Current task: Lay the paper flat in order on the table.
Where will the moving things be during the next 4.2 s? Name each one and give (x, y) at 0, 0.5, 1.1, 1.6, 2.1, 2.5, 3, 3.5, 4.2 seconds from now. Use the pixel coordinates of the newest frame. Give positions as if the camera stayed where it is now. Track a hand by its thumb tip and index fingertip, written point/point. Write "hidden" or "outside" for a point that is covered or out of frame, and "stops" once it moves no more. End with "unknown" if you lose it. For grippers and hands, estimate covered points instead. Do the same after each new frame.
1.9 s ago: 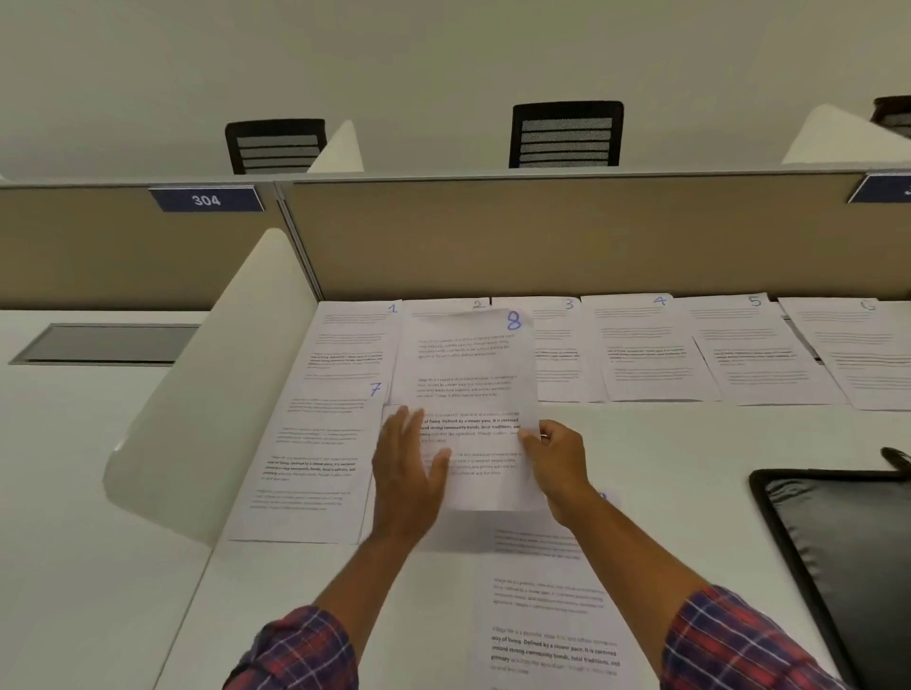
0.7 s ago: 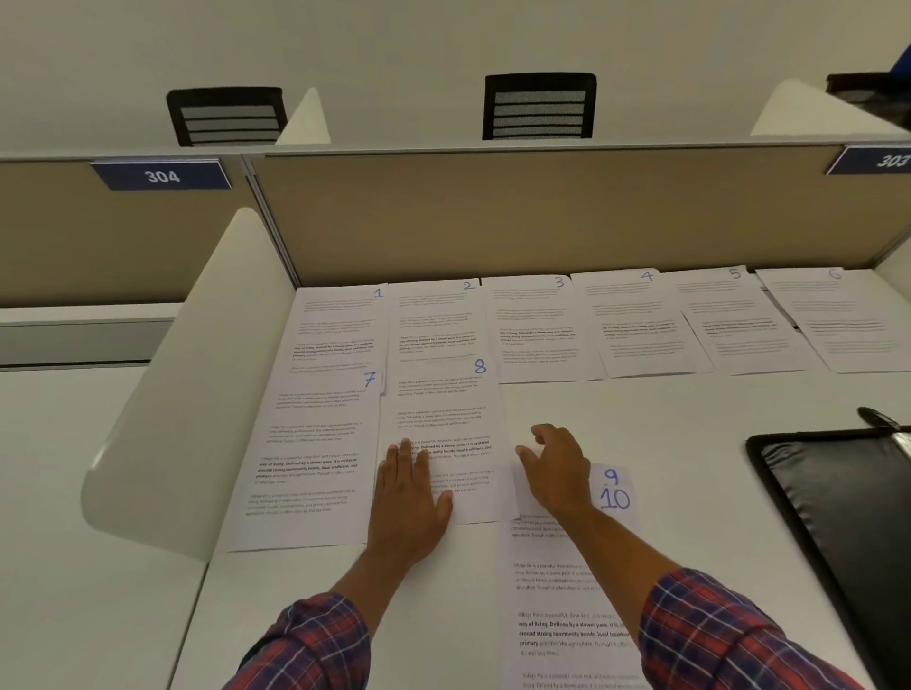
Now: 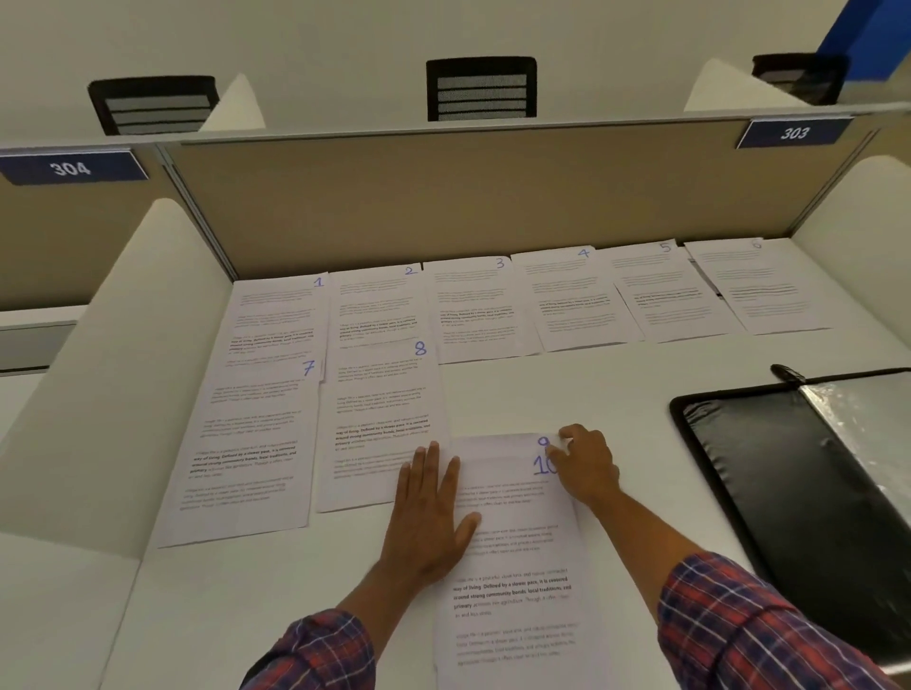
printed sheet numbered 9: (505, 445) (573, 425) (761, 394) outside (601, 336) (550, 371) (520, 385) (513, 391) (503, 392)
printed sheet numbered 10: (515, 566) (534, 538) (604, 530) (607, 529) (607, 529) (607, 529) (607, 529) (609, 518) (719, 369)
left hand: (475, 510)/(451, 455) (521, 520)/(495, 476) (584, 515)/(549, 468) (604, 380)/(548, 351) (510, 368)/(507, 363) (501, 398)/(471, 379) (521, 428)/(484, 399) (521, 430)/(482, 401) (565, 360)/(561, 357)
right hand: (545, 449)/(555, 447) (572, 424)/(585, 430) (682, 314)/(686, 320) (777, 226)/(782, 229) (618, 334)/(611, 339) (575, 380)/(585, 394) (584, 394)/(595, 388) (630, 443)/(642, 441) (752, 280)/(750, 283)

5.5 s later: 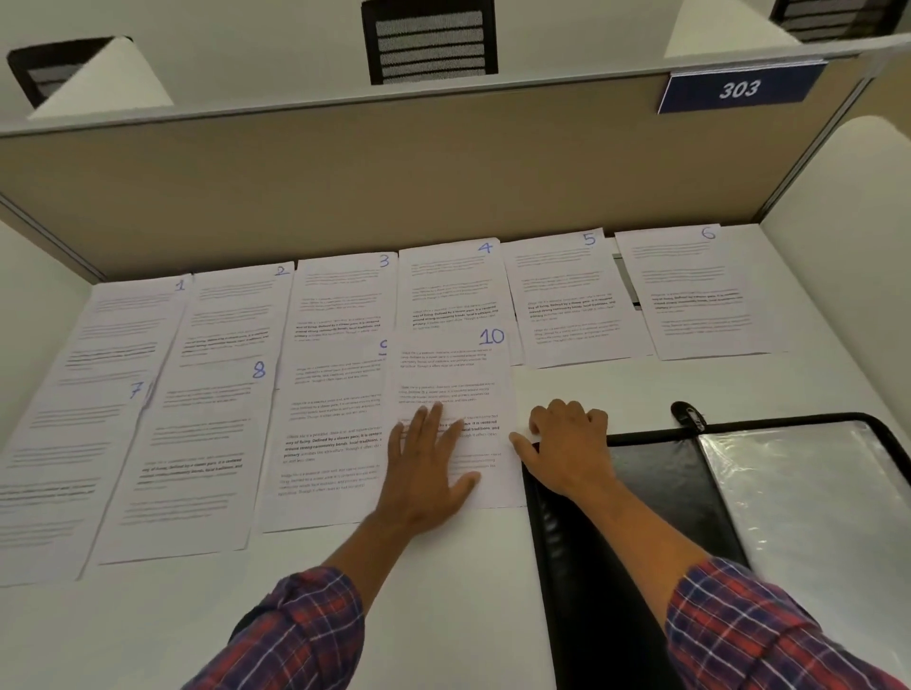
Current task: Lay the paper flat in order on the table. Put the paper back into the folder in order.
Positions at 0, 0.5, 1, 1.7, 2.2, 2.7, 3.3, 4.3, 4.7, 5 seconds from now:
printed sheet numbered 10: (453, 413) (466, 407) stops
printed sheet numbered 1: (121, 339) (121, 339) (121, 339) (121, 339) (121, 339) (121, 339) (121, 341) (108, 283) (108, 264) (131, 318)
left hand: (476, 470)/(456, 419) (503, 466)/(476, 414) (495, 475)/(465, 422) (409, 515)/(372, 461) (230, 496)/(209, 443) (128, 437)/(111, 397) (81, 364)/(54, 348) (80, 369)/(60, 356) (48, 329)/(53, 314) (37, 338)/(61, 335)
right hand: (516, 432)/(539, 432) (518, 420)/(542, 433) (529, 452)/(540, 436) (460, 492)/(487, 435) (272, 481)/(314, 428) (130, 436)/(179, 389) (134, 361)/(169, 357) (142, 297)/(137, 303) (149, 289)/(146, 293) (168, 339)/(160, 342)

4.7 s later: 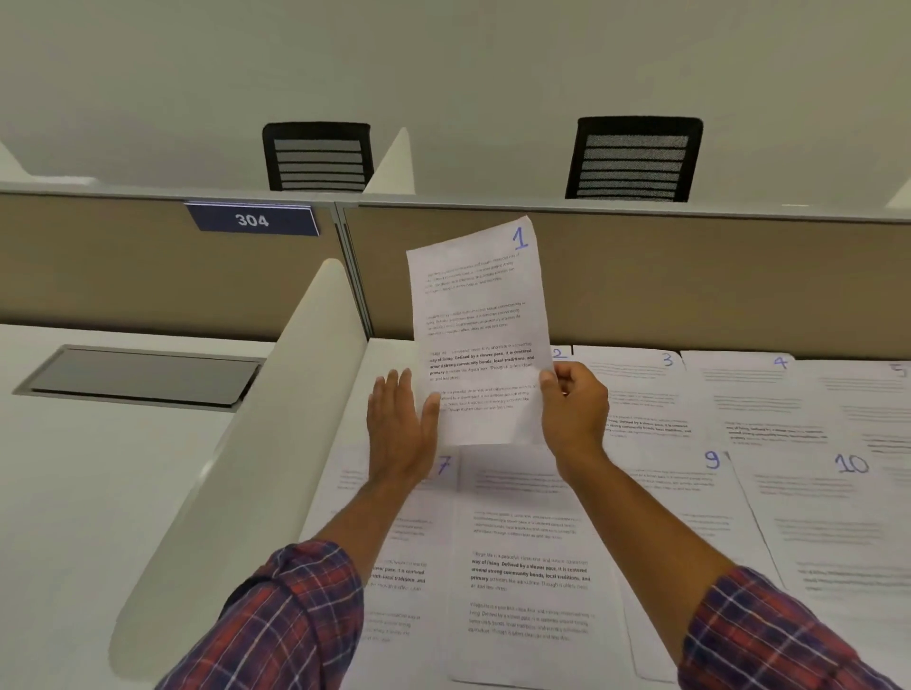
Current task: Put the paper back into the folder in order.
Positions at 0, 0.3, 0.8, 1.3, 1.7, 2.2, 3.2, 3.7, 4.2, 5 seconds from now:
printed sheet numbered 1: (481, 336) (515, 396) (646, 536) outside outside outside outside outside outside outside
left hand: (431, 394)/(405, 374) (465, 410)/(464, 406) (611, 574)/(610, 549) outside outside outside outside outside outside outside
right hand: (556, 372)/(549, 376) (615, 436)/(605, 437) (802, 607)/(791, 607) outside outside outside outside outside outside outside

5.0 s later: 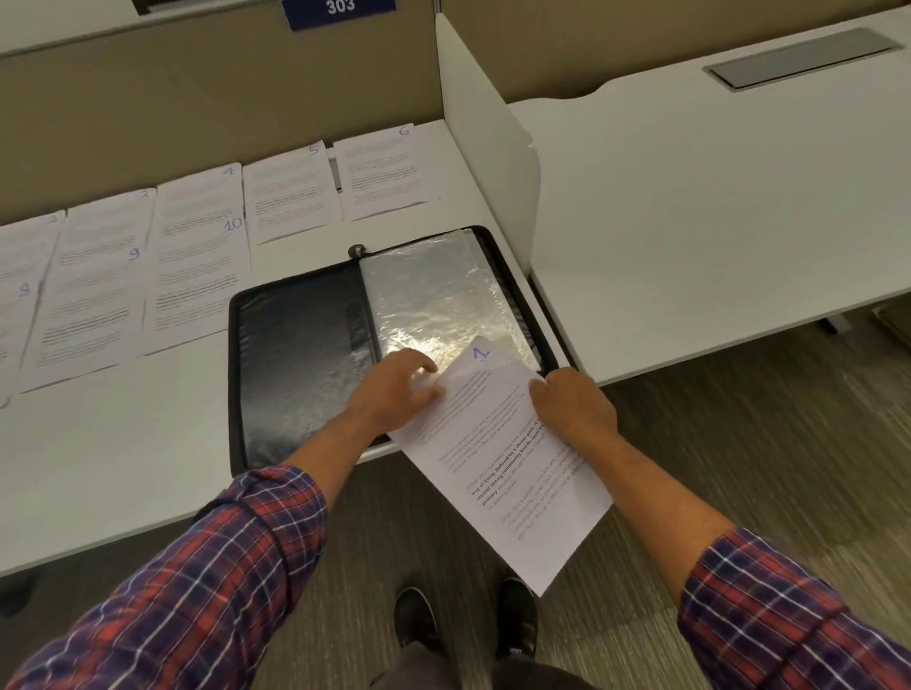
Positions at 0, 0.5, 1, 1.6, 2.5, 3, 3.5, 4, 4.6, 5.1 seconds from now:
printed sheet numbered 1: (501, 452) (511, 447) (502, 446) (474, 438) (478, 430) (487, 437) (485, 428) (453, 355) (441, 320) (431, 301)
left hand: (440, 390)/(434, 371) (446, 394)/(436, 373) (414, 377)/(413, 372) (417, 384)/(415, 384) (448, 385)/(448, 375) (449, 386)/(448, 382) (444, 386)/(442, 380) (440, 385)/(438, 379) (433, 383)/(434, 378) (432, 381)/(435, 378)
right hand: (538, 378)/(545, 405) (462, 431)/(460, 408) (440, 434)/(439, 383) (409, 419)/(414, 365) (537, 407)/(557, 404) (542, 487)/(538, 476) (503, 484)/(510, 468) (471, 402)/(484, 388) (461, 386)/(454, 381) (462, 363)/(454, 365)

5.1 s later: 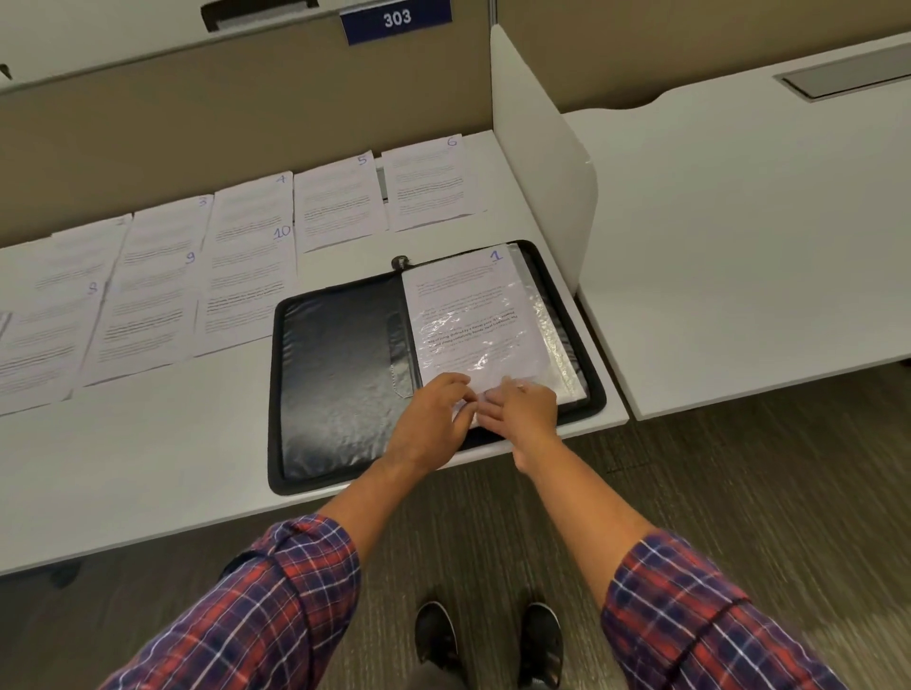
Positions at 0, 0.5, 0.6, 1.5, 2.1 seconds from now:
printed sheet numbered 1: (475, 320) (478, 321) (478, 321) (369, 318) (347, 359)
clear plastic folder sleeve: (490, 327) (489, 331) (488, 330) (370, 336) (339, 371)
left hand: (472, 404)/(475, 399) (482, 407)/(484, 403) (484, 410)/(484, 406) (351, 351)/(350, 350) (296, 420)/(288, 427)
right hand: (504, 386)/(495, 388) (551, 369)/(553, 381) (555, 369)/(548, 378) (440, 391)/(458, 360) (424, 422)/(445, 383)

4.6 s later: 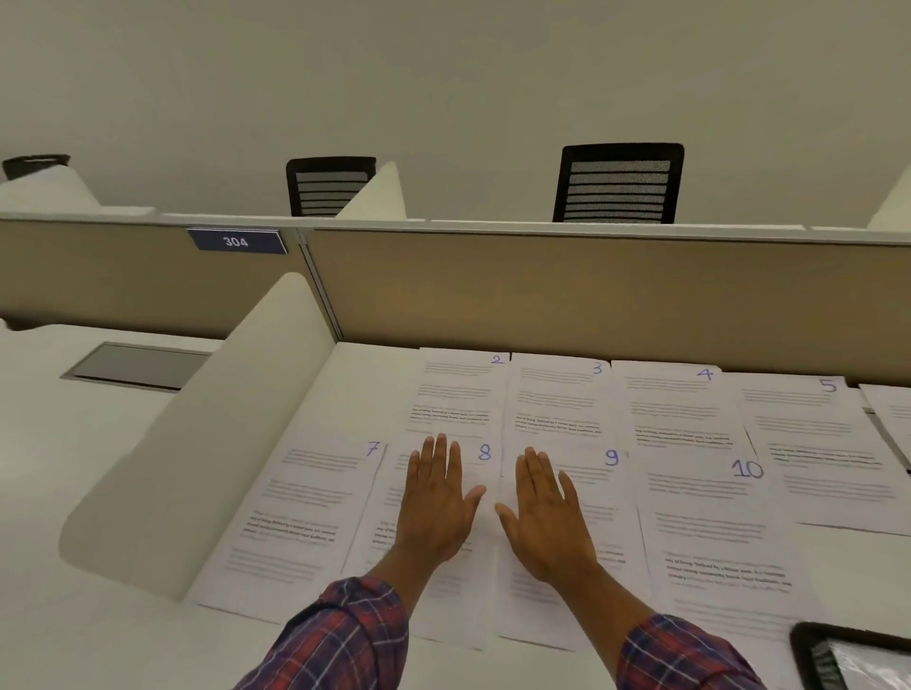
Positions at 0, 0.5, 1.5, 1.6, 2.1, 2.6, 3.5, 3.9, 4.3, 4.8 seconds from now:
printed sheet numbered 2: (458, 401) (458, 401) (442, 334) (437, 323) (441, 332) (595, 435) outside outside outside outside
left hand: (482, 486)/(452, 452) (425, 416)/(402, 393) (402, 333)/(405, 334) (398, 328)/(403, 327) (404, 354)/(404, 341) (563, 484)/(562, 465) outside outside outside outside
right hand: (498, 511)/(523, 482) (434, 460)/(457, 421) (429, 461)/(443, 437) (428, 450)/(445, 426) (491, 434)/(504, 442) (690, 571)/(677, 536) outside outside unknown

